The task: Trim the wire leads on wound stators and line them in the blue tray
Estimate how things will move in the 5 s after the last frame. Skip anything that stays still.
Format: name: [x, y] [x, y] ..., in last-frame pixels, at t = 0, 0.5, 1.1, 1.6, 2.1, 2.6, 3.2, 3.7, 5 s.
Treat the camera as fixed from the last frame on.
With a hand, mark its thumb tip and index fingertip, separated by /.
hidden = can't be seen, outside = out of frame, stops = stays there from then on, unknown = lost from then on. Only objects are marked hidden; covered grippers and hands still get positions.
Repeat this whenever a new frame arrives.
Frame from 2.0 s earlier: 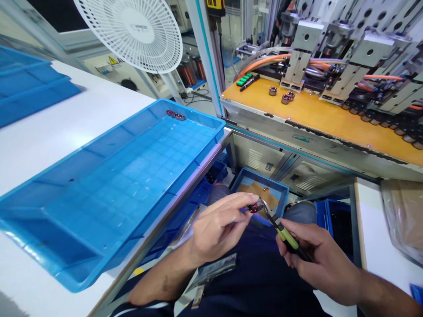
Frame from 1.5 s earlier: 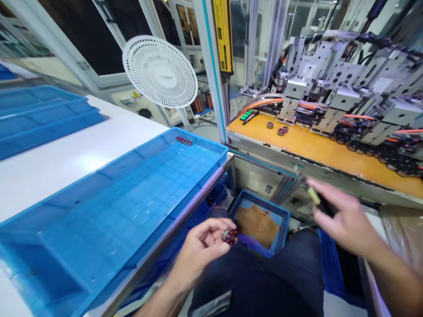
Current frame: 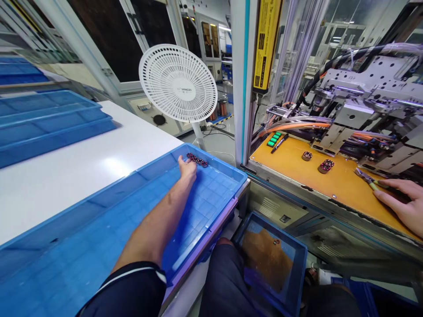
green and black wire cutters: [375, 186] [378, 189] [380, 194] [383, 198] stops
copper wound stator: [307, 156] [307, 156] [309, 161] hidden hidden outside outside outside outside
left hand: [199, 155]/[195, 153] [234, 147]/[223, 129] [327, 166]/[315, 148] unknown

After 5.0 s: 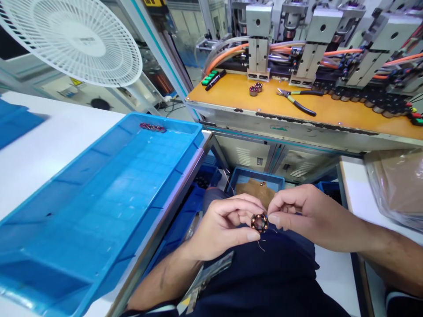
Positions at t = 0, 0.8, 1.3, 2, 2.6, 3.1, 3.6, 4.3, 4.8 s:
copper wound stator: [259, 223] [253, 234] [250, 234] [258, 224] [256, 215] [247, 236] [246, 223] [245, 221] [252, 208]
left hand: [258, 239]/[262, 216] [258, 266]/[262, 225] [247, 262]/[260, 230] [249, 258]/[260, 206] [242, 245]/[238, 225] [241, 255]/[263, 242] [215, 265]/[225, 224] [216, 253]/[226, 210] [254, 228]/[247, 210]
right hand: [268, 219]/[272, 230] [267, 236]/[269, 247] [266, 237]/[260, 235] [273, 221]/[269, 229] [276, 215]/[270, 223] [254, 241]/[261, 245] [267, 215]/[263, 221] [269, 214]/[266, 217] [272, 206]/[266, 212]

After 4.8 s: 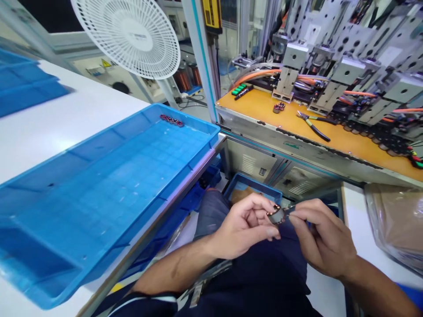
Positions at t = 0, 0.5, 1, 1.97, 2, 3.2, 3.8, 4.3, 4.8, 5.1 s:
green and black wire cutters: [312, 123] [312, 123] [312, 123] [312, 123] [312, 123] [311, 122] [292, 233] [281, 236] [281, 233] [293, 236]
copper wound stator: [276, 215] [273, 212] [273, 211] [274, 216] [274, 217] [256, 202] [259, 196] [258, 200] stops
left hand: [277, 233]/[271, 216] [278, 229]/[276, 214] [274, 224]/[274, 214] [281, 227]/[285, 211] [281, 227]/[284, 212] [255, 214]/[265, 209] [256, 207]/[265, 201] [257, 209]/[267, 203] [258, 211]/[266, 205] [256, 213]/[246, 195]
right hand: [295, 216]/[291, 221] [287, 217]/[287, 227] [279, 227]/[273, 219] [289, 222]/[284, 224] [289, 222]/[284, 225] [305, 128]/[311, 123] [293, 251]/[289, 215] [284, 263]/[278, 218] [281, 253]/[272, 221] [297, 263]/[294, 223]

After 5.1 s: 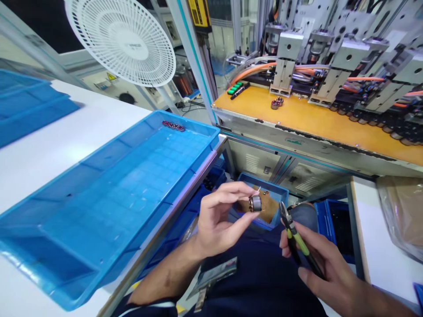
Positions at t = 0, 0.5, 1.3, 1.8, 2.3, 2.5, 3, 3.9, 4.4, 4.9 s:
green and black wire cutters: [296, 240] [288, 242] [289, 236] [324, 112] [313, 110] [314, 110] [311, 109] [311, 114] stops
copper wound stator: [255, 203] [258, 209] [256, 209] [229, 213] [165, 145] [175, 134] [184, 128] [187, 130] stops
red wound stator: [275, 105] [275, 105] [275, 105] [275, 105] [275, 105] [275, 105] [275, 105] [263, 105] [246, 199] [235, 202]
left hand: [254, 216]/[239, 200] [252, 220]/[240, 206] [251, 220]/[248, 206] [226, 213]/[227, 203] [170, 141]/[169, 141] [181, 130]/[180, 132] [182, 125]/[178, 124] [270, 110]/[260, 87] [256, 210]/[238, 177] [248, 220]/[219, 178]
right hand: [301, 268]/[295, 226] [300, 280]/[287, 230] [292, 261]/[278, 225] [323, 129]/[323, 112] [312, 117]/[319, 107] [312, 118]/[320, 108] [310, 116]/[317, 108] [311, 117]/[312, 115] unknown

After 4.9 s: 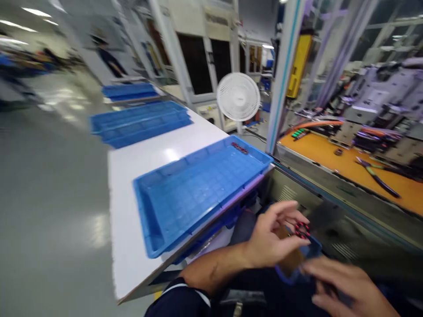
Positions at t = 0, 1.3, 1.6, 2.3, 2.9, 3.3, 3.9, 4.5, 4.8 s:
red wound stator: [302, 230] [323, 261] [323, 262] [332, 278] [330, 280] [330, 282] [330, 280] [332, 273] [332, 272]
left hand: [313, 252]/[297, 205] [333, 283]/[336, 255] [329, 278]/[332, 259] [334, 296]/[337, 272] [338, 301]/[345, 277] [342, 315]/[346, 274] [340, 302]/[342, 280] [343, 306]/[346, 265] [333, 282]/[334, 270]
right hand: [315, 300]/[303, 274] [334, 260]/[340, 280] [347, 264]/[354, 285] [333, 260]/[339, 269] [341, 278]/[345, 293] [346, 287]/[348, 299] [350, 295]/[345, 284] [350, 278]/[349, 280] [350, 278]/[349, 282]

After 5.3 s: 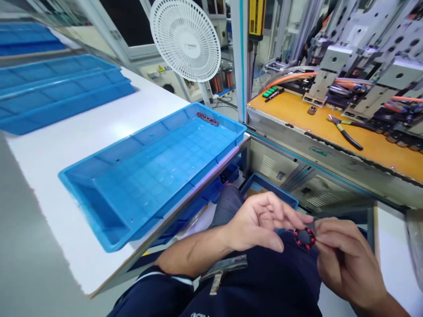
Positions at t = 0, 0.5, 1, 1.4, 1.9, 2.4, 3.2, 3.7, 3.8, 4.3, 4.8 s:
red wound stator: [304, 238] [302, 225] [306, 235] [304, 223] [299, 217] [304, 231] [303, 213] [312, 215] [309, 210] [306, 218] [305, 222]
left hand: [283, 249]/[281, 220] [295, 254]/[291, 224] [301, 240]/[304, 240] [287, 241]/[283, 208] [297, 241]/[291, 216] [294, 226]/[304, 233] [301, 227]/[304, 213] [276, 186]/[281, 180] [285, 202]/[286, 188] [306, 231]/[313, 213] [304, 236]/[314, 223]
right hand: [322, 237]/[317, 241] [321, 228]/[317, 230] [328, 242]/[321, 248] [329, 231]/[324, 235] [325, 226]/[319, 228] [327, 234]/[321, 237] [310, 223]/[311, 235] [306, 218]/[315, 211] [311, 212]/[316, 210] [304, 233]/[315, 219] [315, 218]/[313, 224]

